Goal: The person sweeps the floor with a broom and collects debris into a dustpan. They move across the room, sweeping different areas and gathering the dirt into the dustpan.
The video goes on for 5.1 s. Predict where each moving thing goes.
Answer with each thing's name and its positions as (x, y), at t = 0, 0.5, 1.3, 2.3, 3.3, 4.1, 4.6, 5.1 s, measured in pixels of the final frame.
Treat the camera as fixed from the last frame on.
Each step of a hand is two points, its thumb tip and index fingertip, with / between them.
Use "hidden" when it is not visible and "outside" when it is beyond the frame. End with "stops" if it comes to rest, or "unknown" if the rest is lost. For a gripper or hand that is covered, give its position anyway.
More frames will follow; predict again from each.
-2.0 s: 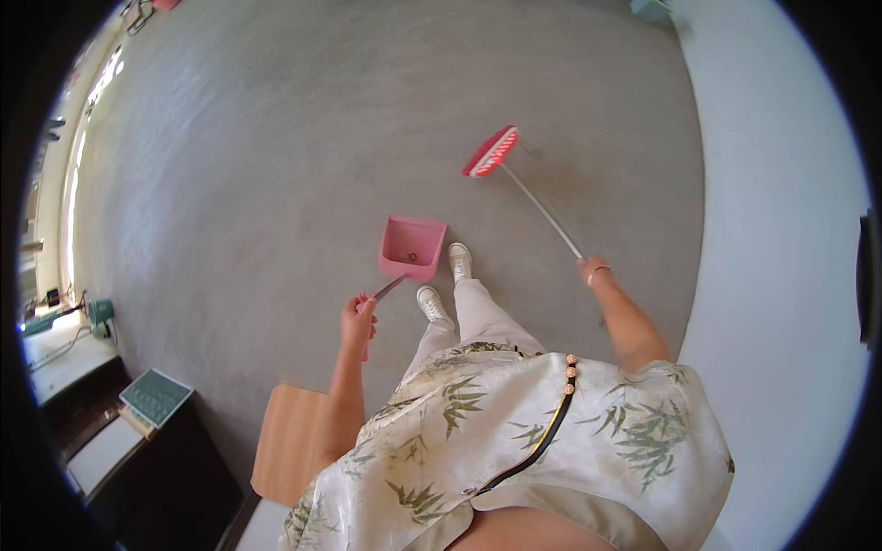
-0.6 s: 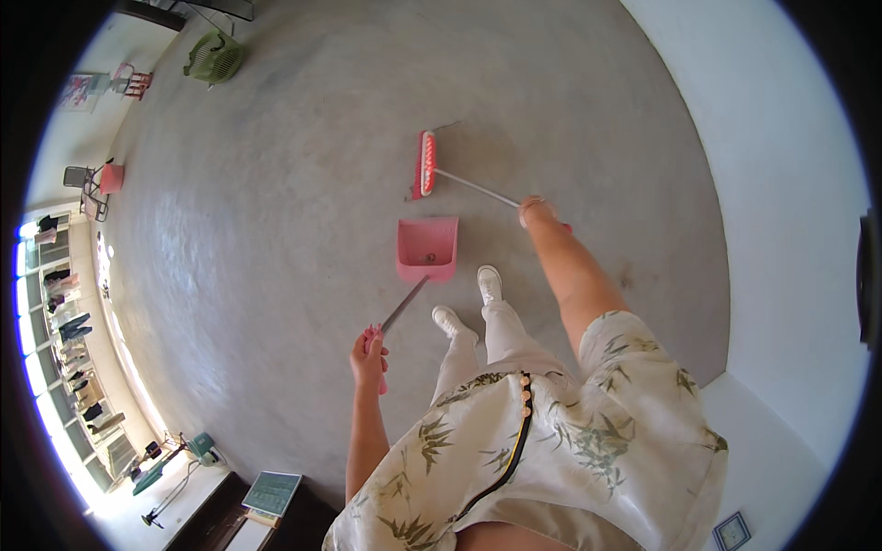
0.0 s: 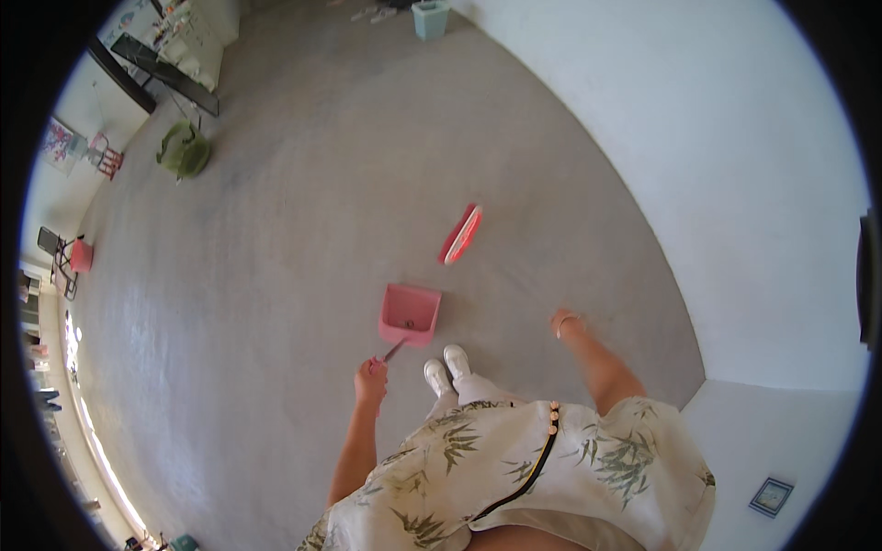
red broom with metal handle: (462, 234) (470, 230) (460, 221) (584, 245) (582, 223) (608, 284) (563, 173) (580, 251)
pink long-handled dustpan: (411, 314) (408, 279) (430, 272) (474, 252) (522, 227) (500, 213) (494, 204) (503, 210)
left hand: (382, 331)/(381, 335) (383, 300)/(382, 306) (397, 312)/(397, 315) (440, 282)/(439, 279) (475, 257)/(471, 254) (463, 255)/(462, 250) stops
right hand: (542, 285)/(552, 287) (543, 292)/(545, 293) (558, 286)/(562, 288) (572, 363)/(571, 366) (563, 252)/(564, 255) (575, 293)/(576, 294) (575, 230)/(577, 235) (571, 279)/(574, 283)

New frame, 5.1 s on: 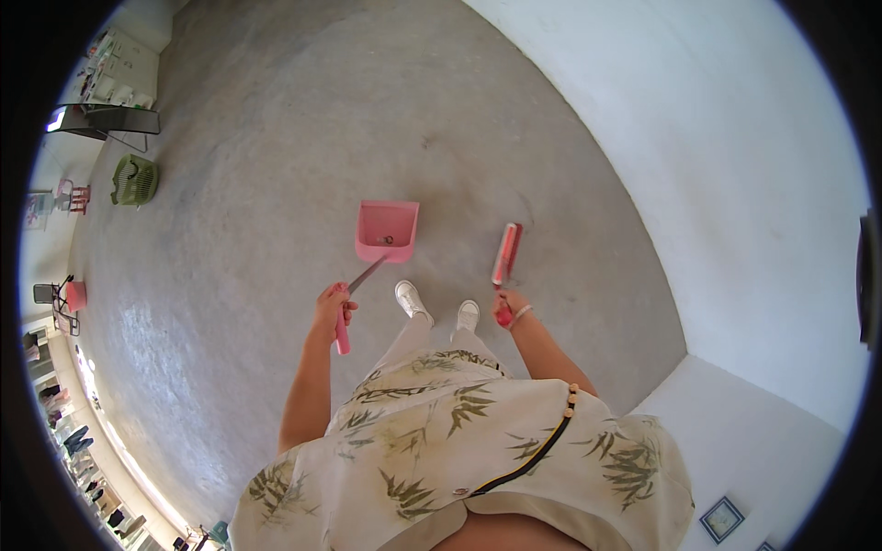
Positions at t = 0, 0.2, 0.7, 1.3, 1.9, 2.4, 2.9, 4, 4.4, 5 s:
red broom with metal handle: (507, 253) (460, 189) (411, 198) (430, 125) (416, 95) (599, 192) (496, 113) (626, 241) (665, 228) (693, 290)
pink long-handled dustpan: (387, 231) (389, 222) (346, 208) (319, 212) (369, 198) (423, 161) (443, 176) (507, 201) (473, 182) (498, 166)
left hand: (346, 296)/(348, 287) (345, 293)/(346, 285) (323, 292)/(322, 286) (311, 296)/(309, 291) (329, 279)/(331, 272) (355, 251)/(362, 240) (360, 257)/(367, 246) (376, 247)/(381, 241) (376, 254)/(378, 247) (364, 228)/(365, 223)
right hand: (496, 289)/(499, 295) (479, 232)/(481, 238) (498, 259)/(502, 262) (481, 178)/(483, 180) (477, 171)/(477, 171) (615, 304)/(612, 307) (511, 194)/(513, 203) (567, 248)/(568, 250) (640, 311)/(637, 315) (651, 313)/(649, 315)

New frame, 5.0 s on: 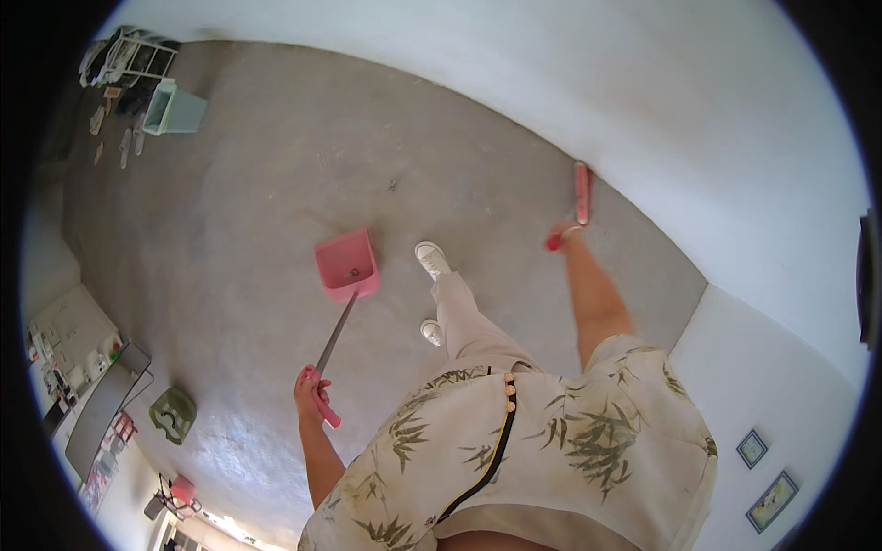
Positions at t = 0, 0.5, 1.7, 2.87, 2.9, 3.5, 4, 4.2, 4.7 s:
red broom with metal handle: (582, 193) (461, 116) (340, 158) (397, 199) (405, 200) (301, 218) (490, 129) (479, 128) (293, 62)
pink long-handled dustpan: (347, 264) (344, 266) (325, 279) (312, 320) (312, 316) (304, 328) (278, 249) (265, 241) (249, 221)
left hand: (315, 375)/(313, 367) (325, 361)/(323, 351) (337, 364)/(335, 355) (337, 388)/(335, 378) (336, 387)/(334, 378) (327, 382)/(326, 374) (280, 337)/(280, 329) (269, 327)/(269, 319) (257, 314)/(258, 306)
right hand: (550, 237)/(550, 238) (490, 237)/(489, 228) (436, 241)/(434, 227) (428, 266)/(429, 267) (424, 265)/(425, 266) (377, 249)/(384, 256) (466, 166)/(464, 168) (436, 149)/(434, 150) (286, 132)/(285, 132)

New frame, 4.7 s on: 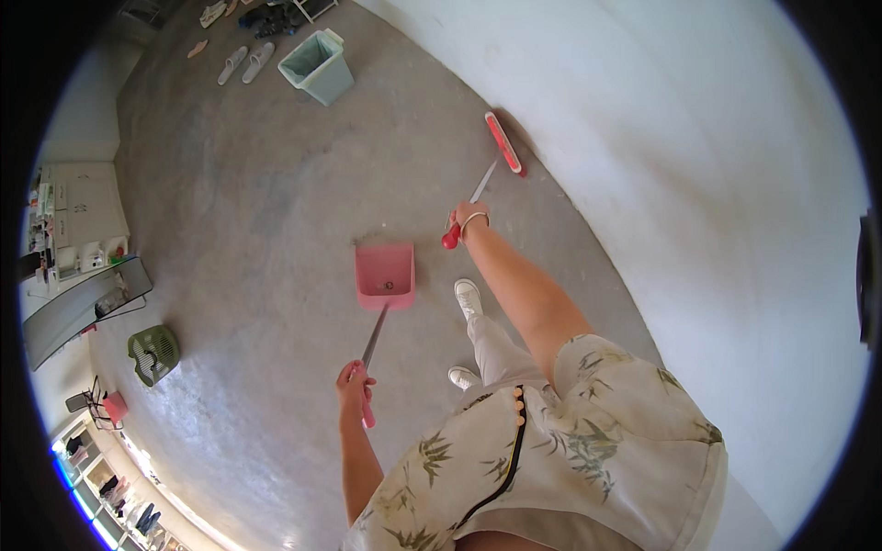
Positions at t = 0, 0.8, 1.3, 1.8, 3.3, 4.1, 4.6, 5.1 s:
red broom with metal handle: (504, 143) (426, 66) (470, 132) (487, 124) (412, 186) (410, 216) (460, 249) (423, 276)
pink long-handled dustpan: (386, 275) (383, 255) (385, 259) (391, 265) (378, 273) (363, 303) (328, 336) (340, 338)
left hand: (364, 373)/(363, 362) (370, 375)/(368, 361) (373, 375)/(372, 361) (365, 369)/(364, 357) (360, 367)/(360, 355) (337, 397)/(338, 387) (317, 406)/(317, 396) (301, 403)/(301, 394)
right hand: (462, 209)/(460, 207) (467, 149)/(466, 134) (538, 268)/(537, 252) (524, 229)/(522, 216) (462, 283)/(459, 269) (416, 305)/(416, 300) (463, 327)/(466, 326) (386, 335)/(386, 338)

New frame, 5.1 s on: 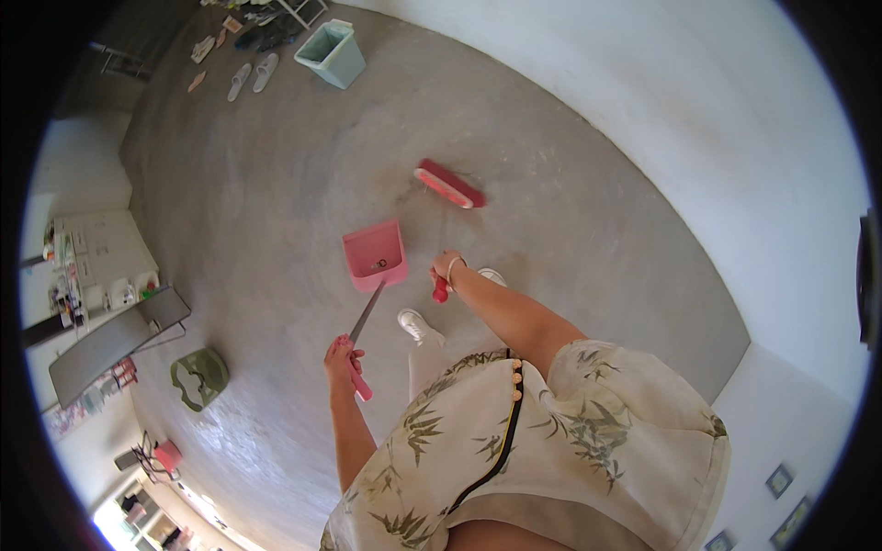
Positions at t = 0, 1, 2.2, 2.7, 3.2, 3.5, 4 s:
red broom with metal handle: (449, 185) (576, 311) (521, 257) (618, 312) (698, 356) (701, 364) (721, 272)
pink long-handled dustpan: (375, 256) (415, 275) (414, 277) (521, 307) (658, 298) (689, 279) (700, 273)
left hand: (340, 342)/(340, 334) (334, 312)/(336, 302) (357, 324)/(359, 317) (455, 343)/(459, 334) (614, 306)/(613, 300) (661, 288)/(658, 282) (681, 278)/(677, 273)
right hand: (426, 258)/(426, 261) (492, 319)/(492, 320) (513, 315)/(513, 319) (575, 375)/(577, 370) (656, 380)/(654, 381) (673, 362)/(671, 363) (690, 311)/(689, 308)

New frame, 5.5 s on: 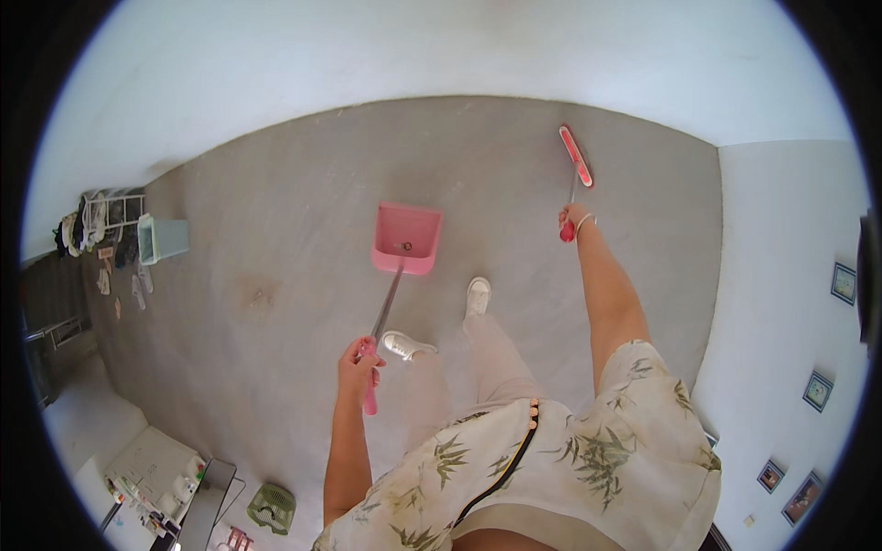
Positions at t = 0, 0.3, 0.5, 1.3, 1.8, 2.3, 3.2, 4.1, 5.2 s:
red broom with metal handle: (576, 156) (464, 155) (336, 204) (277, 330) (244, 351) (295, 357) (261, 342) (264, 298) (267, 87)
pink long-handled dustpan: (407, 240) (345, 274) (304, 313) (287, 439) (284, 425) (307, 406) (301, 411) (235, 398) (184, 262)
left hand: (374, 358)/(373, 342) (337, 390)/(334, 373) (314, 414)/(312, 400) (335, 487)/(332, 479) (330, 470)/(329, 463) (353, 455)/(348, 448) (334, 462)/(333, 456) (266, 454)/(265, 444) (196, 361)/(200, 353)
right hand: (551, 211)/(550, 214) (457, 261)/(457, 261) (364, 301)/(364, 301) (306, 365)/(308, 369) (315, 363)/(321, 366) (317, 367)/(320, 369) (295, 370)/(298, 375) (308, 337)/(310, 342) (282, 158)/(282, 157)

